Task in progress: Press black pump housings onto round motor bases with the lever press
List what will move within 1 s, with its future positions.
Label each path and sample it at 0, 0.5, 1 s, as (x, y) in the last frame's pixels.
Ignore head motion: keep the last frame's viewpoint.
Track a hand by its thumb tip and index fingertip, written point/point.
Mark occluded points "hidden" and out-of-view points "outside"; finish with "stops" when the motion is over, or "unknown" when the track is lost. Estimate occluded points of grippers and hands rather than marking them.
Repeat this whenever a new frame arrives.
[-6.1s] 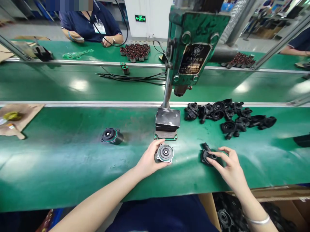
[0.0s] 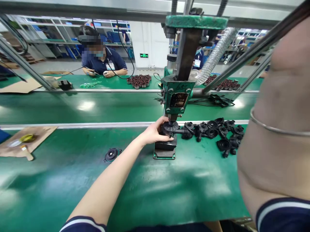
round motor base: (168, 132) (167, 135) (163, 180)
black pump housing: (171, 128) (171, 131) (169, 174)
left hand: (173, 141)/(170, 124) (172, 143)/(169, 126) (172, 188)/(169, 164)

